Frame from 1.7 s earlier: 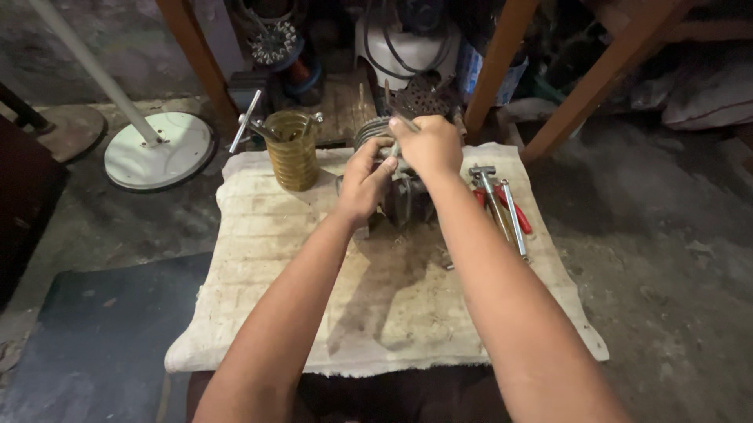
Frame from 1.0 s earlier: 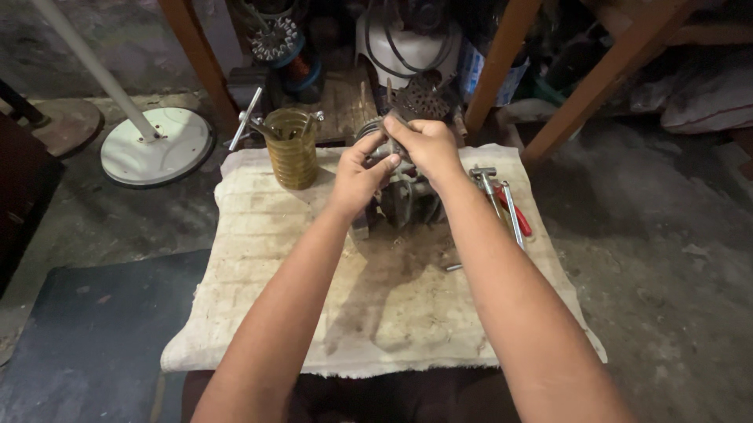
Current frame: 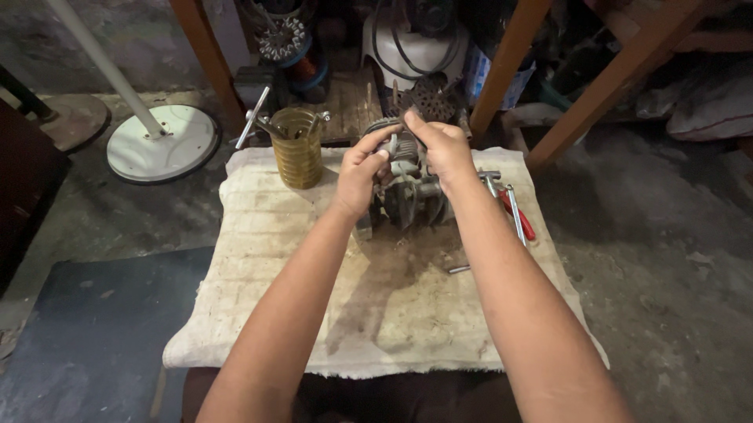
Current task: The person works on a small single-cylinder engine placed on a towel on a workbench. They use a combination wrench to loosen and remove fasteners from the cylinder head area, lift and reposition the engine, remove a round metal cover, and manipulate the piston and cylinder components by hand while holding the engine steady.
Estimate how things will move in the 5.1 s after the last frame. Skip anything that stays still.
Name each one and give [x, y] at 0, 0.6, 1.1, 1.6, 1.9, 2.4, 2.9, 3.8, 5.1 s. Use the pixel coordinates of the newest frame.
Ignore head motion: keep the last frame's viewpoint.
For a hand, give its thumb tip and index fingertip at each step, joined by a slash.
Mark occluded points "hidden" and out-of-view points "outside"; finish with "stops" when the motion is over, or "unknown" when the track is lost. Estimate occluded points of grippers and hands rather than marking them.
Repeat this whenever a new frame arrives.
folded piece of sandpaper: [411, 116] [401, 130] [401, 137] [401, 136] [398, 144] [399, 138] [404, 133] [405, 136] [393, 156]
left hand: [386, 156]/[397, 129] [389, 148]/[400, 139] [392, 147]/[398, 156] [393, 152]/[393, 156] [396, 151]/[402, 145] [389, 148]/[388, 160] [388, 147]/[386, 154] [383, 147]/[393, 145] [385, 158]/[399, 151]
right hand: [413, 115]/[414, 138] [396, 123]/[406, 147] [400, 126]/[406, 149] [402, 128]/[406, 147] [399, 129]/[400, 148] [399, 127]/[405, 148] [398, 128]/[409, 147] [410, 121]/[404, 138] [388, 142]/[392, 157]

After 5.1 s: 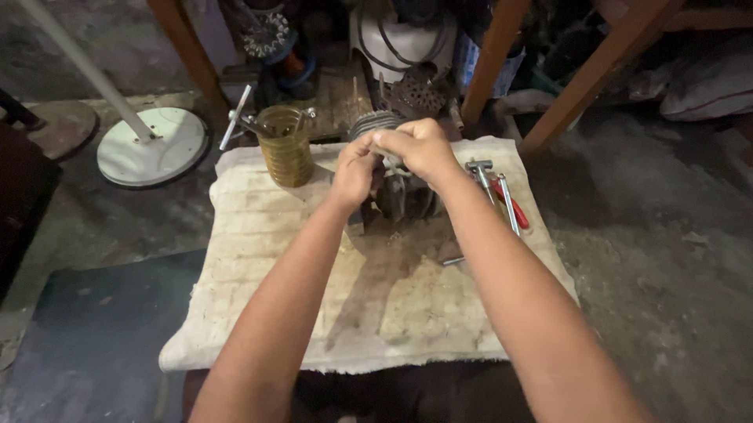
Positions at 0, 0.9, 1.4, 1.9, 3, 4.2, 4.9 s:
small gray metal engine part: [376, 154] [376, 141] [378, 139] [378, 146] [386, 143] [379, 144] [374, 136]
folded piece of sandpaper: [385, 149] [393, 131] [386, 134] [389, 134] [415, 120] [398, 121] [400, 119]
left hand: [377, 152]/[390, 144] [372, 140]/[378, 150] [376, 141]/[384, 148] [376, 142]/[381, 152] [382, 151]/[389, 140] [386, 152]/[387, 129] [365, 130]/[377, 123]
right hand: [378, 136]/[383, 151] [389, 121]/[396, 146] [383, 127]/[387, 144] [385, 123]/[393, 146] [421, 107]/[412, 124] [400, 122]/[405, 140] [408, 114]/[403, 132]

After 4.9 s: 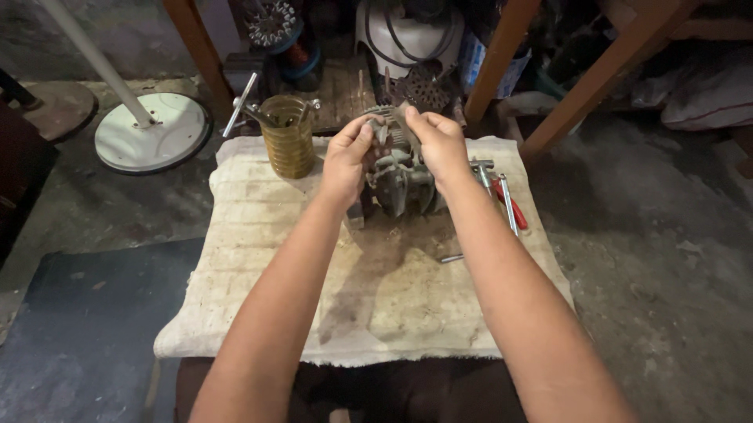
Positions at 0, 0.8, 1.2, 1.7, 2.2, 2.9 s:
small gray metal engine part: [376, 132] [366, 128] [363, 123] [366, 123] [369, 122] [375, 122]
folded piece of sandpaper: [404, 115] [373, 127] [374, 130] [381, 123] [384, 125] [394, 122]
left hand: [368, 125]/[381, 118] [364, 120]/[376, 108] [358, 118]/[369, 106] [362, 120]/[374, 109] stops
right hand: [412, 111]/[406, 128] [374, 122]/[386, 142] [371, 125]/[386, 141] [381, 114]/[388, 135] [379, 119]/[398, 142] [381, 118]/[396, 135]

